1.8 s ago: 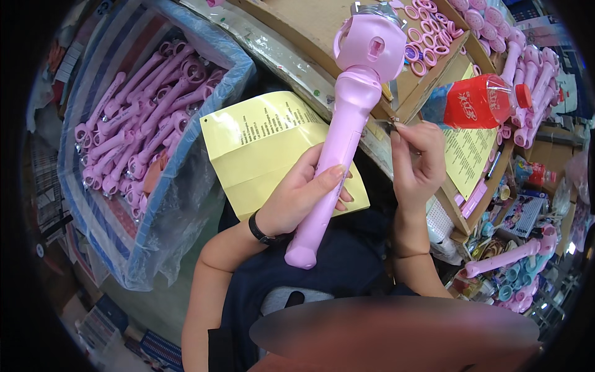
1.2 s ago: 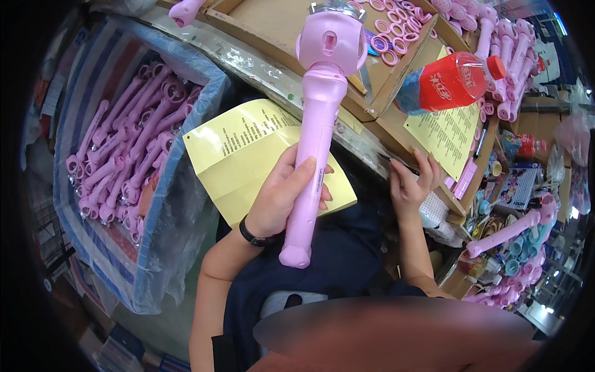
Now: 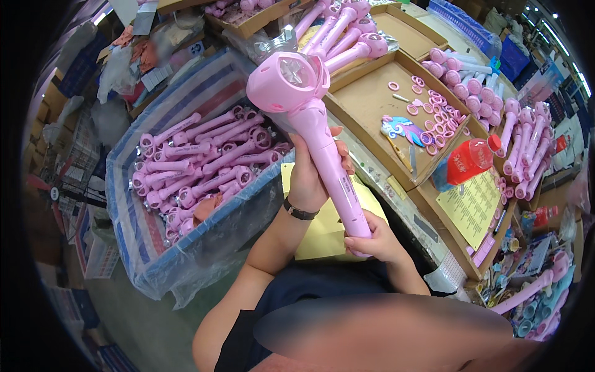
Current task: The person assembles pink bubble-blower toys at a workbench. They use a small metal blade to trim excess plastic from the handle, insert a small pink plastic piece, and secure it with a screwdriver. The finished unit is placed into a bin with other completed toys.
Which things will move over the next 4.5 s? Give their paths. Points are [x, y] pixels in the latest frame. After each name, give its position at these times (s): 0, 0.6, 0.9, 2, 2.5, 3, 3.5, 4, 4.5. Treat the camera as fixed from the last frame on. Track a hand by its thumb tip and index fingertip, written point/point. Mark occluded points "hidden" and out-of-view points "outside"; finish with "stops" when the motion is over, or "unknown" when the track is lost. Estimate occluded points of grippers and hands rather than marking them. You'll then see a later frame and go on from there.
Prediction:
pink bubble wand toy: [321, 149] [318, 165] [320, 177] [379, 190] stops
metal utility blade: [425, 229] [425, 229] [419, 236] [406, 204] [396, 193] stops
left hand: [288, 134]/[339, 128] [275, 135]/[325, 127] [291, 131]/[328, 141] [367, 176]/[383, 195] stops
right hand: [345, 243]/[340, 221] [341, 259]/[334, 239] [413, 231]/[419, 223] [409, 213]/[408, 201] [406, 206]/[398, 194] stops

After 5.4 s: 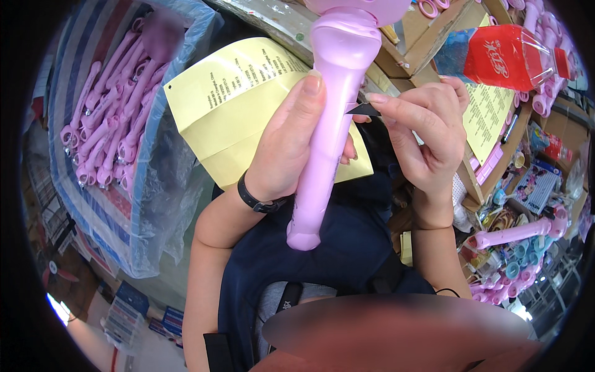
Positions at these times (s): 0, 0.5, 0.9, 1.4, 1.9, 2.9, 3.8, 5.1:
left hand: [306, 71]/[349, 90] [299, 72]/[352, 92] [307, 75]/[350, 94] [307, 76]/[347, 95] [298, 73]/[346, 88] [291, 70]/[350, 98] [296, 73]/[348, 92] [291, 72]/[350, 92]
right hand: [390, 117]/[373, 101] [392, 118]/[369, 105] [390, 114]/[371, 101] [387, 116]/[370, 102] [389, 116]/[375, 101] [387, 118]/[369, 103] [388, 112]/[368, 97] [378, 110]/[365, 99]

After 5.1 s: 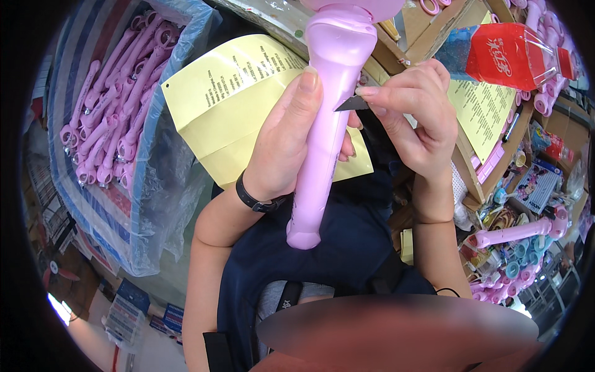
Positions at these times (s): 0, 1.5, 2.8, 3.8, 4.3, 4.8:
metal utility blade: [363, 103] [361, 103] [362, 104] [380, 119] [383, 125] [381, 125]
left hand: [290, 69]/[350, 89] [287, 71]/[348, 91] [288, 71]/[348, 87] [316, 81]/[341, 83] [375, 156]/[333, 68] [368, 142]/[330, 70]
right hand: [379, 108]/[366, 96] [379, 108]/[364, 97] [383, 103]/[366, 97] [384, 121]/[382, 116] [380, 135]/[371, 124] [374, 138]/[370, 124]

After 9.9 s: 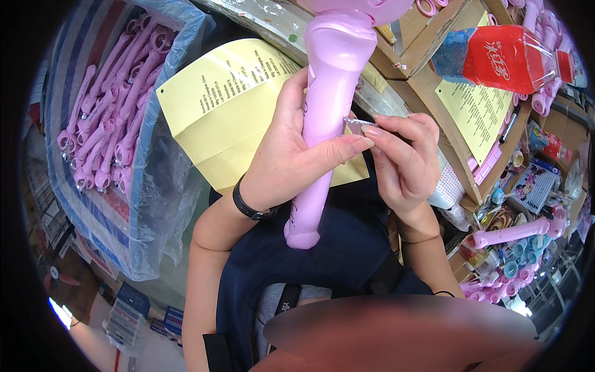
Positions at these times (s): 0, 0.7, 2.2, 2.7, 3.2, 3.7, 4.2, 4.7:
pink bubble wand toy: [328, 100] [328, 100] [326, 99] [325, 99] [325, 99] [325, 100] [326, 99] [317, 94]
metal utility blade: [368, 128] [369, 127] [374, 128] [376, 113] [347, 121] [347, 121] [378, 97] [432, 74]
left hand: [363, 145]/[329, 73] [363, 144]/[328, 74] [360, 138]/[326, 72] [361, 144]/[326, 72] [363, 150]/[327, 70] [362, 154]/[328, 74] [362, 150]/[328, 73] [331, 105]/[336, 82]
right hand: [370, 146]/[365, 133] [371, 144]/[368, 129] [369, 147]/[363, 128] [372, 130]/[374, 113] [357, 129]/[360, 117] [355, 127]/[361, 118] [371, 107]/[380, 98] [432, 87]/[442, 67]

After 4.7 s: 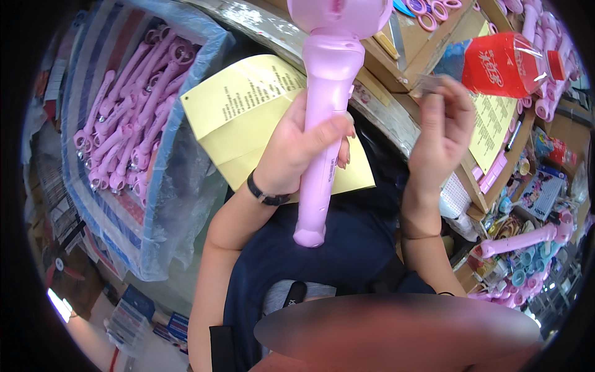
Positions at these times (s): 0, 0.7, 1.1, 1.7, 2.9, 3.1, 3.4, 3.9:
pink bubble wand toy: [327, 107] [318, 98] [317, 92] outside [285, 3] stops
metal utility blade: [430, 86] [435, 126] [433, 128] [425, 109] [308, 137] [322, 158] stops
small yellow paper blade sleeve: [375, 88] [375, 88] [375, 88] [375, 88] [402, 104] [408, 84] [401, 93] [395, 93]
left hand: [339, 116]/[344, 96] [274, 76]/[338, 101] [309, 87]/[338, 89] [322, 29]/outside [269, 175]/[273, 190] [281, 191]/[282, 203] [282, 188]/[285, 199] [285, 188]/[285, 198]
right hand: [431, 98]/[440, 78] [470, 143]/[438, 112] [430, 131]/[428, 108] [421, 115]/[420, 86] [419, 98]/[423, 68] [432, 82]/[424, 52] [423, 86]/[414, 55] [418, 85]/[408, 57]

